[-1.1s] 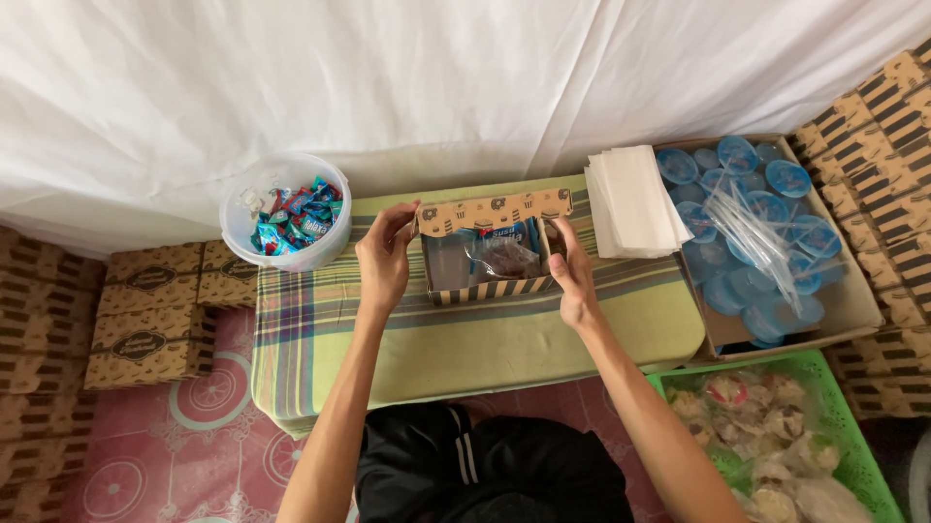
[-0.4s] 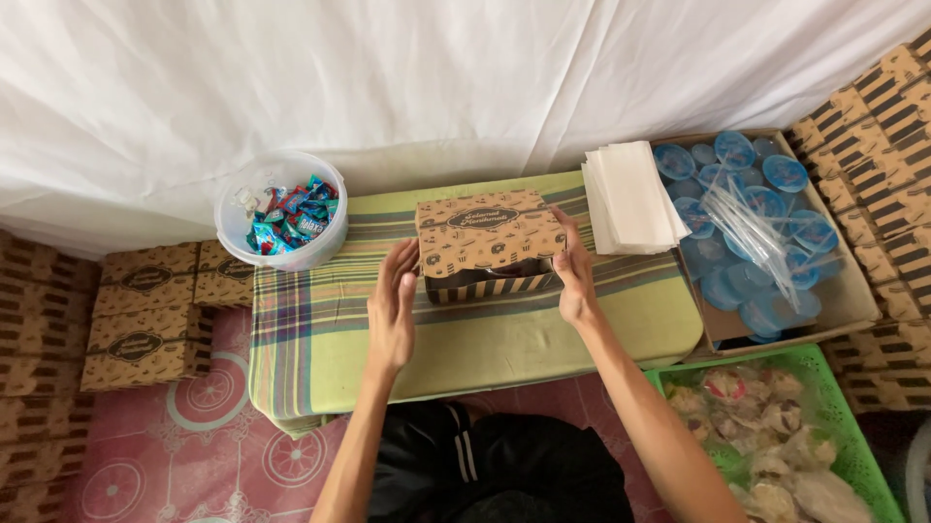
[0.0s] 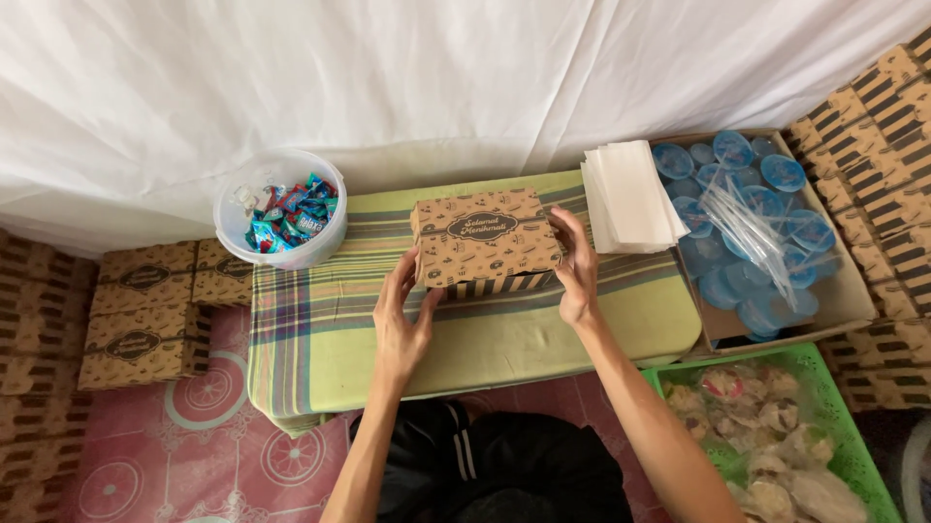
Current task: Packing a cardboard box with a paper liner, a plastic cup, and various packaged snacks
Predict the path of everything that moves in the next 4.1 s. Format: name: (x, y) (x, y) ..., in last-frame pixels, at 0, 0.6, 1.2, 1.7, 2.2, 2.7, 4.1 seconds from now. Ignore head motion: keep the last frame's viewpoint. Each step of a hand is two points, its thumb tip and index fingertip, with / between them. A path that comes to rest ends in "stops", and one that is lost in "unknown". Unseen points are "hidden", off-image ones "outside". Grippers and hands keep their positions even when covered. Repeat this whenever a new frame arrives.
left hand: (438, 289)/(413, 246) (441, 303)/(424, 259) (446, 304)/(430, 262) (516, 238)/(504, 196) (474, 238)/(456, 200) (444, 263)/(423, 251) (486, 273)/(426, 264)
right hand: (557, 262)/(554, 208) (572, 255)/(551, 218) (548, 260)/(544, 219) (546, 259)/(541, 220) (538, 269)/(550, 208) (534, 261)/(536, 204) (560, 246)/(565, 195)

